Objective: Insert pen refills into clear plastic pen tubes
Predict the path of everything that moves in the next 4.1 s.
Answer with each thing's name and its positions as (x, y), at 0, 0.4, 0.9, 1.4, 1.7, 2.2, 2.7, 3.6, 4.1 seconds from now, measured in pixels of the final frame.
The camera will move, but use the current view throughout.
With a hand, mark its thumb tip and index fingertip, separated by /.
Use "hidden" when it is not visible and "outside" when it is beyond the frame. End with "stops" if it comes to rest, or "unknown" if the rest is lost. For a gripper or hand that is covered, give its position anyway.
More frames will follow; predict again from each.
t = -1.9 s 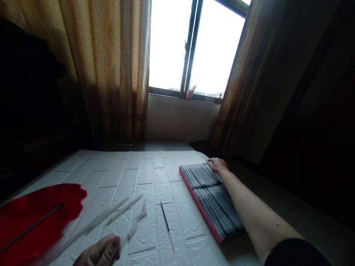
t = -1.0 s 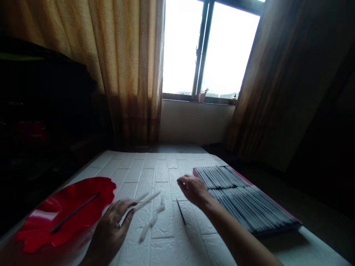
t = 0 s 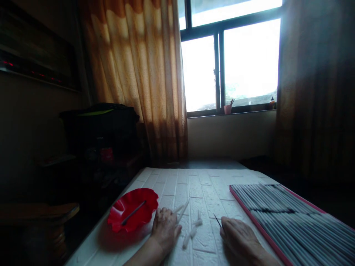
black pen refill: (219, 222) (220, 216) (219, 214) (219, 213) (218, 212) (220, 193) (211, 173) (191, 184) hidden
clear plastic pen tube: (181, 213) (185, 218) (197, 221) (196, 222) (192, 218) (187, 218) (188, 200) (187, 211) (187, 209)
left hand: (179, 225)/(177, 216) (180, 219)/(178, 211) (184, 226)/(183, 217) (186, 224)/(184, 217) (183, 220)/(182, 215) (179, 216)/(177, 216) (190, 203)/(191, 201) (190, 215)/(194, 212) (186, 213)/(189, 209)
right hand: (224, 229)/(223, 233) (221, 217)/(215, 214) (220, 211)/(215, 211) unknown

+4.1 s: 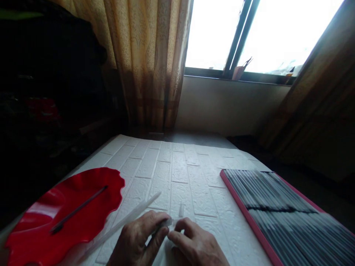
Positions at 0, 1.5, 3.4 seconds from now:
clear plastic pen tube: (165, 225) (184, 244) hidden
long clear plastic tube: (124, 222) (124, 222) (178, 225)
left hand: (164, 230)/(169, 221) (175, 251)/(182, 244) (174, 231)/(180, 205)
right hand: (176, 245)/(168, 239) (200, 219)/(195, 222) (213, 259)/(203, 262)

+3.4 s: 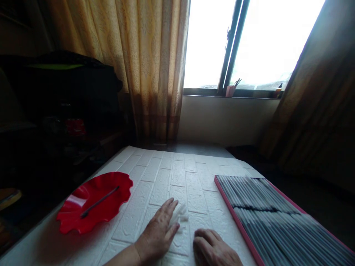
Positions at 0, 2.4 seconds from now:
left hand: (171, 222)/(177, 202) (168, 244)/(173, 215)
right hand: (203, 248)/(195, 249) (247, 240)/(245, 248)

